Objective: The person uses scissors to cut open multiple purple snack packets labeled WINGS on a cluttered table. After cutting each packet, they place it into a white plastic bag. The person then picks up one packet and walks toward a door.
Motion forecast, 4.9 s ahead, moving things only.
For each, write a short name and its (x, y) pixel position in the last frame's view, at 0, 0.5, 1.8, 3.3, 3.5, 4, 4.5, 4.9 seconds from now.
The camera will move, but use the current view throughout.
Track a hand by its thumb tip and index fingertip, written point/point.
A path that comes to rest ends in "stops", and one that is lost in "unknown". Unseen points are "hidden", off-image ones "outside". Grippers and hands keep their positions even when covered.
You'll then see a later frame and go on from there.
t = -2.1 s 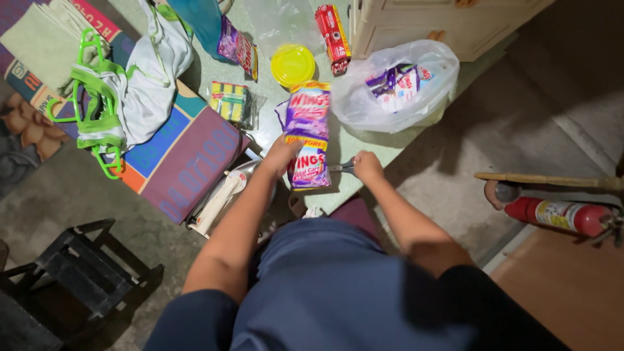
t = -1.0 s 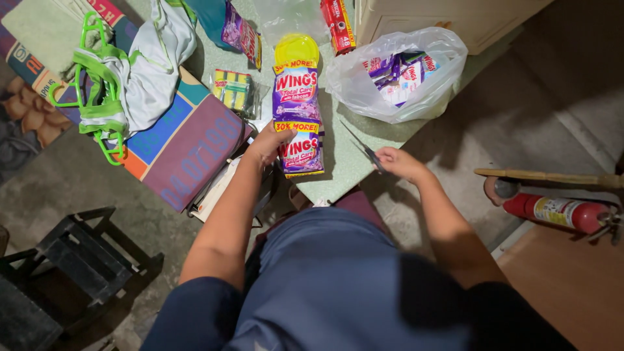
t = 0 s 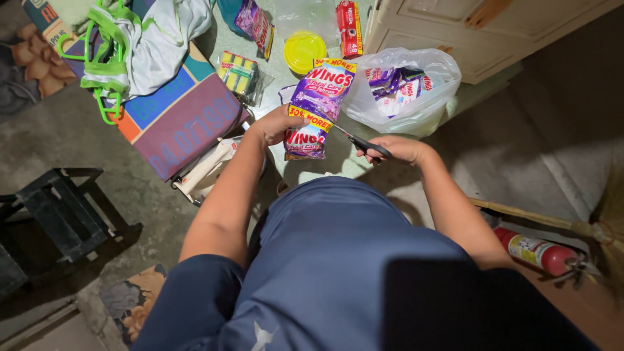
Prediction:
black-handled scissors: (359, 142) (356, 146) (354, 150) (357, 113) (375, 85) (434, 41) (404, 83) (388, 136)
purple WINGS packet strip: (314, 112) (316, 121) (324, 128) (328, 110) (342, 76) (357, 58) (345, 109) (319, 102)
left hand: (307, 123)/(313, 112) (310, 132)/(316, 123) (316, 139)/(324, 132) (327, 87)/(332, 83) (316, 84)/(316, 52) (325, 82)/(329, 73) (332, 110)/(339, 98) (310, 96)/(315, 83)
right hand: (367, 153)/(359, 156) (365, 158)/(356, 160) (355, 161)/(359, 163) (341, 123)/(347, 110) (351, 96)/(360, 84) (398, 61)/(397, 48) (383, 90)/(389, 77) (385, 147)/(387, 154)

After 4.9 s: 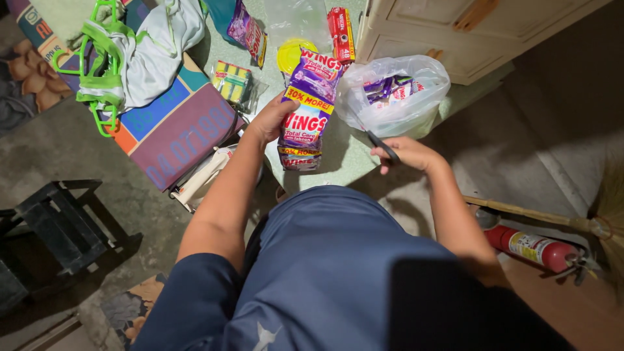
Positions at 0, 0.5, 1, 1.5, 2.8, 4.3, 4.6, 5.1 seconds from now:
black-handled scissors: (376, 141) (365, 140) (363, 142) (365, 146) (342, 153) (427, 49) (445, 56) (426, 95)
purple WINGS packet strip: (308, 109) (318, 121) (316, 121) (316, 122) (313, 146) (352, 68) (368, 74) (357, 101)
left hand: (298, 104)/(303, 91) (313, 121)/(320, 111) (311, 121)/(319, 107) (312, 123)/(320, 112) (312, 145)/(319, 141) (332, 77)/(331, 70) (343, 83)/(351, 67) (346, 109)/(346, 98)
right hand: (374, 152)/(376, 159) (374, 153)/(363, 158) (372, 154)/(361, 158) (367, 160)/(372, 164) (340, 162)/(347, 168) (404, 52)/(391, 38) (421, 55)/(403, 41) (399, 94)/(402, 78)

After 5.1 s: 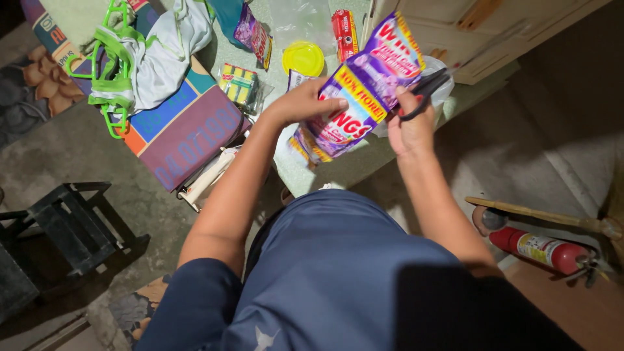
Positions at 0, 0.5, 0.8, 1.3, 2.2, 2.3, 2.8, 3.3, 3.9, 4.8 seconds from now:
black-handled scissors: (425, 90) (388, 100) (388, 139) (376, 140) (372, 143) (373, 144) (367, 144) (363, 148) (353, 149) (351, 140)
purple WINGS packet strip: (356, 98) (329, 118) (313, 113) (321, 115) (323, 120) (324, 120) (328, 127) (326, 128) (322, 138) (314, 138)
left hand: (346, 106)/(346, 95) (331, 107)/(333, 98) (311, 96)/(315, 90) (320, 105)/(324, 96) (324, 111)/(329, 105) (324, 112)/(328, 107) (327, 118)/(334, 113) (324, 121)/(332, 115) (325, 129)/(333, 126) (319, 107)/(321, 110)
right hand: (399, 89)/(401, 73) (376, 109)/(380, 100) (383, 149)/(386, 157) (379, 154)/(370, 156) (374, 157)/(377, 160) (374, 159)/(377, 161) (369, 156)/(367, 160) (362, 162)/(369, 164) (347, 158)/(353, 163) (339, 142)/(336, 145)

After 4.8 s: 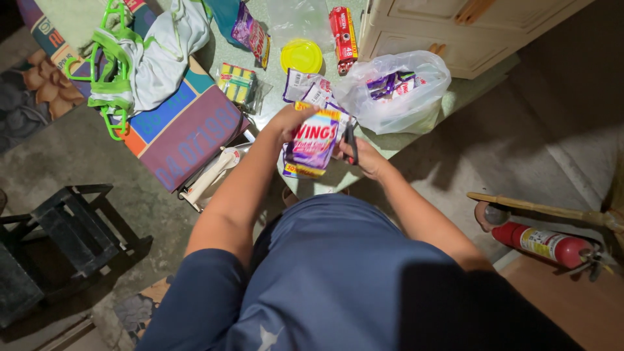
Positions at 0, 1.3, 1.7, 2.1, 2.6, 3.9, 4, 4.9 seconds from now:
black-handled scissors: (351, 141) (382, 144) (369, 138) (369, 139) (367, 138) (353, 145) (352, 145) (352, 154)
purple WINGS packet strip: (314, 139) (318, 98) (323, 106) (325, 103) (325, 108) (323, 127) (323, 127) (316, 153)
left hand: (318, 108)/(321, 111) (310, 96)/(315, 75) (317, 103)/(324, 84) (315, 103)/(324, 84) (318, 106)/(328, 88) (323, 119)/(331, 114) (323, 120)/(332, 115) (325, 129)/(329, 119)
right hand: (339, 143)/(336, 146) (385, 158)/(376, 158) (373, 154)/(364, 156) (376, 153)/(363, 155) (373, 154)/(364, 158) (353, 155)/(355, 162) (351, 157)/(355, 162) (339, 154)/(346, 161)

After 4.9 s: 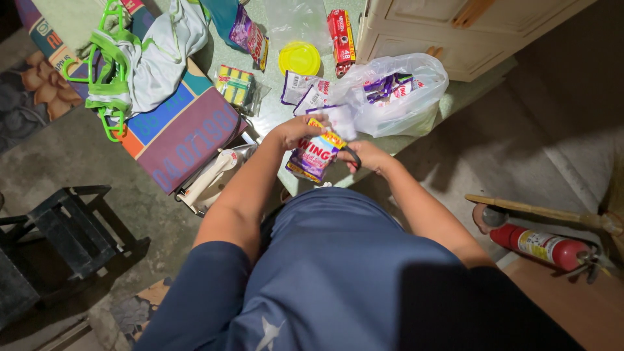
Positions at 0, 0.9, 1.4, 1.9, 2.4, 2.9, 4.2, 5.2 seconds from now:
black-handled scissors: (351, 154) (396, 86) (381, 144) (365, 139) (367, 145) (359, 148) (343, 148) (335, 170)
purple WINGS packet strip: (315, 154) (348, 92) (316, 93) (325, 105) (325, 106) (325, 122) (319, 134) (298, 165)
left hand: (324, 130)/(327, 120) (329, 127)/(334, 112) (306, 107)/(311, 93) (314, 113)/(323, 101) (313, 114)/(322, 103) (316, 122)/(328, 114) (316, 126)/(324, 125) (302, 146)/(300, 142)
right hand: (338, 154)/(345, 161) (376, 88)/(377, 86) (384, 153)/(376, 159) (374, 150)/(362, 158) (369, 157)/(366, 162) (361, 160)/(360, 164) (341, 157)/(343, 164) (329, 176)/(332, 178)

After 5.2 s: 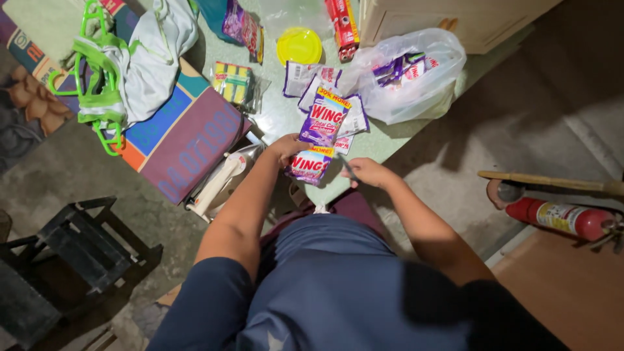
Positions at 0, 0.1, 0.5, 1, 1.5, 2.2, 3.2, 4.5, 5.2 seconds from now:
black-handled scissors: (348, 168) (351, 166) (344, 170) (335, 170) stops
purple WINGS packet strip: (309, 166) (309, 164) (298, 141) (324, 121) (321, 122) (346, 127) (369, 92) (407, 70) (401, 77)
purple WINGS packet: (325, 117) (325, 117) (325, 117) (325, 117) (312, 126) (342, 108) (374, 81) (402, 70) (393, 78)
purple and white WINGS packet: (355, 115) (355, 115) (355, 115) (355, 115) (355, 115) (338, 102) (359, 96) (390, 74) (374, 80)
left hand: (312, 146)/(309, 141) (306, 146)/(295, 141) (289, 125)/(292, 117) (323, 104)/(322, 89) (315, 128)/(306, 118) (331, 104)/(325, 90) (331, 76)/(340, 79) (351, 77)/(359, 51) (338, 85)/(340, 61)
right hand: (343, 175)/(346, 176) (349, 176)/(351, 176) (358, 181)/(359, 169) (346, 154)/(351, 145) (331, 140)/(330, 137) (356, 127)/(344, 124) (382, 89)/(381, 82) (419, 64)/(437, 69) (338, 127)/(336, 126)

